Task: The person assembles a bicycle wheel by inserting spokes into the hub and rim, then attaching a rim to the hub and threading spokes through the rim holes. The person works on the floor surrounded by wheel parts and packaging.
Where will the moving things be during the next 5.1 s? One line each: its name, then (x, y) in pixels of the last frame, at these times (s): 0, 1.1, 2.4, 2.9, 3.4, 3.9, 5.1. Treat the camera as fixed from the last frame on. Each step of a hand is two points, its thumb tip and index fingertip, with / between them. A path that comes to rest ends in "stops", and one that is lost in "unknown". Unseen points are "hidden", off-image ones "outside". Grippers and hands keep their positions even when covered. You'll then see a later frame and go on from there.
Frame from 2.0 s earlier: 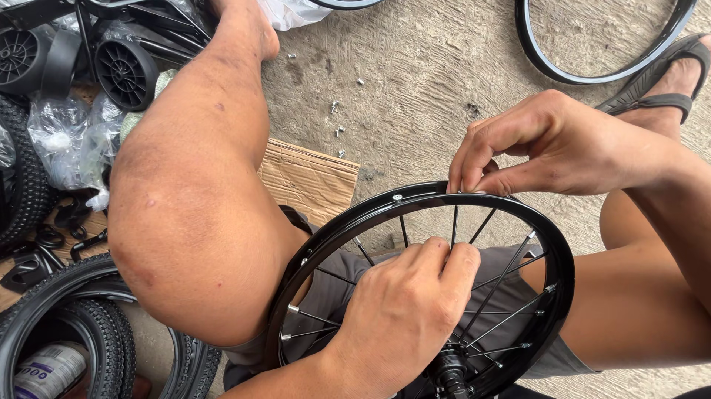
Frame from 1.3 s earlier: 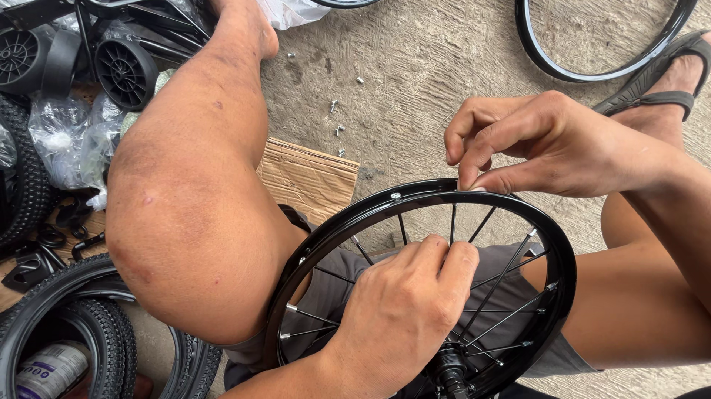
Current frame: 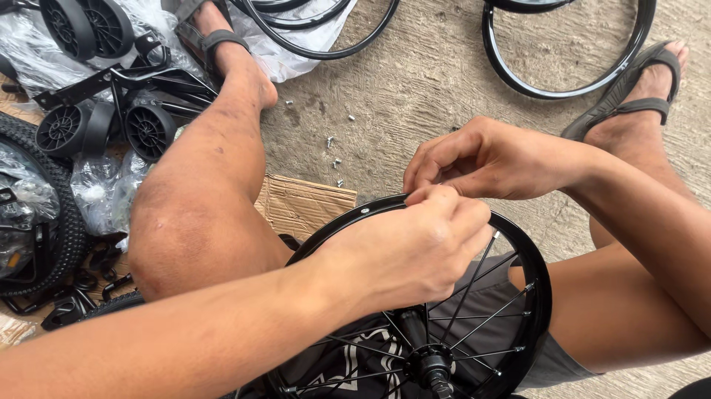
left hand: (425, 243)/(420, 224) (428, 232)/(435, 222) (411, 327)/(411, 314) (415, 311)/(416, 303) (414, 314)/(410, 310) (416, 314)/(414, 308) (420, 312)/(417, 307)

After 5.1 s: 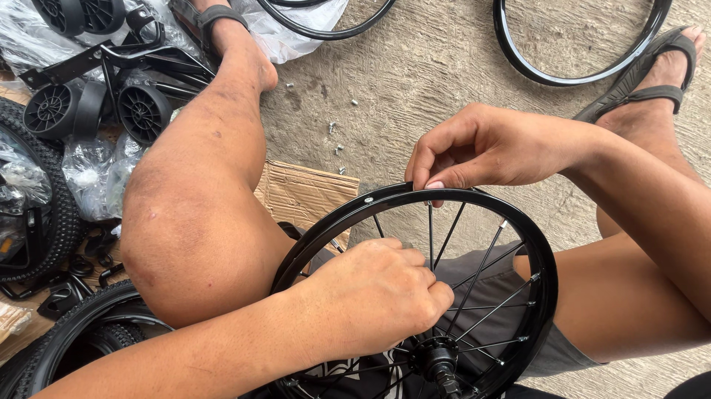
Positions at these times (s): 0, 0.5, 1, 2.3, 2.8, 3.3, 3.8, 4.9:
left hand: (418, 308)/(415, 303) (418, 310)/(413, 306) (423, 307)/(418, 302) (441, 233)/(435, 215) (425, 238)/(429, 221) (446, 248)/(438, 231) (434, 238)/(438, 217) (432, 242)/(433, 225)
right hand: (432, 193)/(418, 197) (434, 194)/(418, 198) (441, 195)/(423, 197) (446, 191)/(422, 191) (440, 191)/(416, 196) (436, 193)/(408, 195) (435, 189)/(413, 193) (431, 191)/(408, 195)

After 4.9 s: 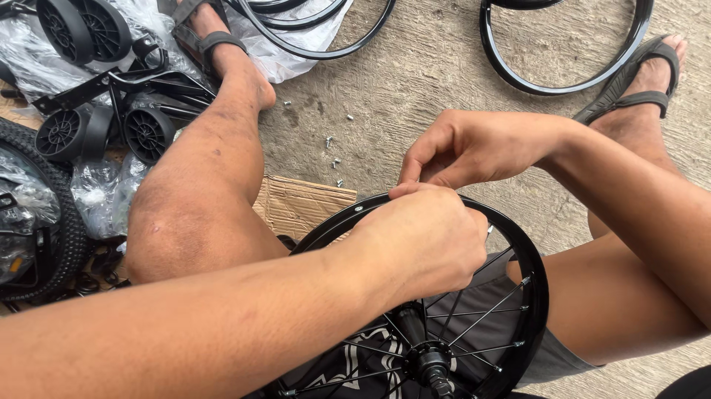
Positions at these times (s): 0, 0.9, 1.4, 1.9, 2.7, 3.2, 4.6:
left hand: (423, 248)/(424, 231) (399, 180)/(402, 156) (406, 196)/(412, 165) (405, 197)/(416, 169) (437, 245)/(435, 230) (432, 245)/(433, 238) (442, 238)/(439, 228)
right hand: (419, 198)/(398, 203) (428, 197)/(405, 195) (437, 195)/(426, 197) (437, 196)/(423, 196) (428, 195)/(411, 199) stops

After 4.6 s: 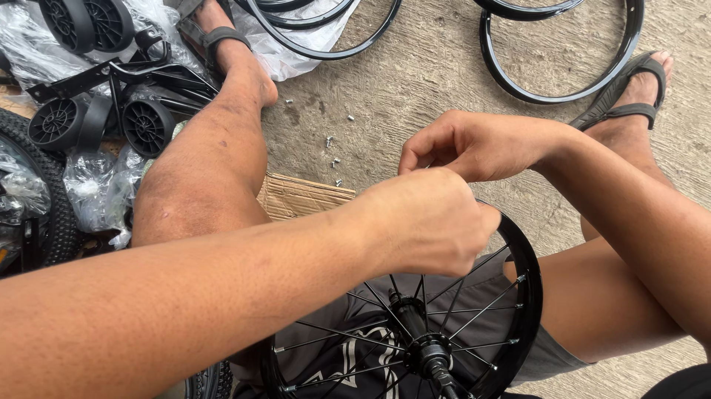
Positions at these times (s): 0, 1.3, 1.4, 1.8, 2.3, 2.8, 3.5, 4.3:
left hand: (433, 234)/(429, 224) (423, 223)/(433, 220) (426, 223)/(435, 220) (421, 214)/(426, 213) (418, 225)/(423, 220) (424, 229)/(430, 224) (430, 228)/(434, 220) (427, 239)/(429, 233)
right hand: (422, 193)/(406, 194) (429, 193)/(423, 192) (427, 193)/(423, 192) (428, 192)/(409, 190) (430, 193)/(409, 189) (425, 196)/(426, 196) (425, 193)/(423, 194) (426, 193)/(410, 193)

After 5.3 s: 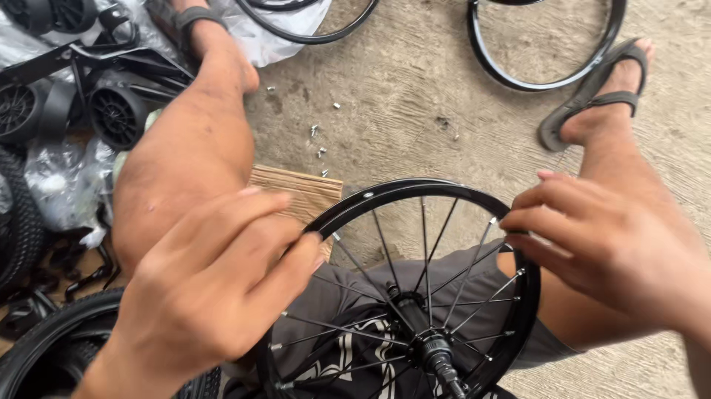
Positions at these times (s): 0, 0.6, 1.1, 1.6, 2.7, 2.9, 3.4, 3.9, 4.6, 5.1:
left hand: (315, 245)/(311, 234) (328, 224)/(321, 212) (298, 233)/(298, 226) (323, 247)/(335, 226) (331, 234)/(342, 219) (331, 231)/(341, 216) (342, 233)/(351, 210) (444, 197)/(446, 157) (442, 198)/(455, 188) (436, 193)/(449, 178)
right hand: (511, 246)/(510, 223) (499, 246)/(487, 216) (501, 240)/(483, 215) (487, 239)/(484, 211) (500, 228)/(494, 211) (506, 223)/(492, 212) (505, 229)/(479, 207) (512, 229)/(487, 207) (485, 189)/(472, 183) (481, 184)/(465, 176)

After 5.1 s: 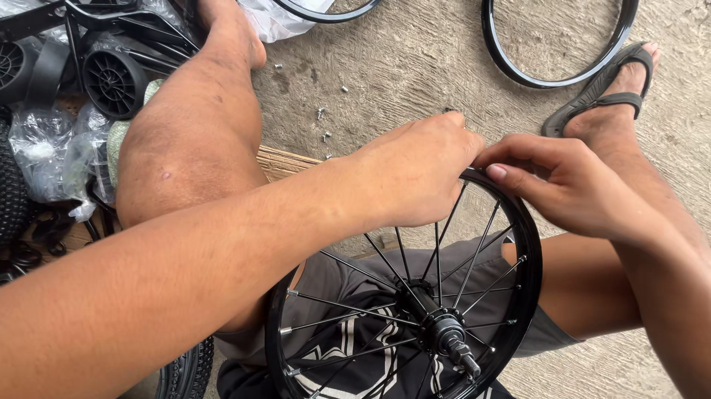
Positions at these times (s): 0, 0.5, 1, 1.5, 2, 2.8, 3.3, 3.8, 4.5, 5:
black spoked bicycle wheel: (404, 286) (401, 293) (402, 291) (406, 299) (461, 261) outside outside outside outside outside
bare black wheel rim: (327, 6) (327, 6) (327, 6) (327, 6) (327, 6) (327, 6) (327, 6) (327, 6) outside outside
left hand: (448, 179)/(461, 165) (399, 176)/(399, 174) (393, 175)/(397, 172) (387, 188)/(369, 190) outside (243, 201)/(241, 191) unknown
right hand: (493, 173)/(476, 165) (477, 187)/(461, 180) (479, 194)/(455, 180) (462, 187)/(451, 162) (564, 155)/(541, 162) outside outside outside (320, 55)/(325, 17) (313, 93)/(315, 68)

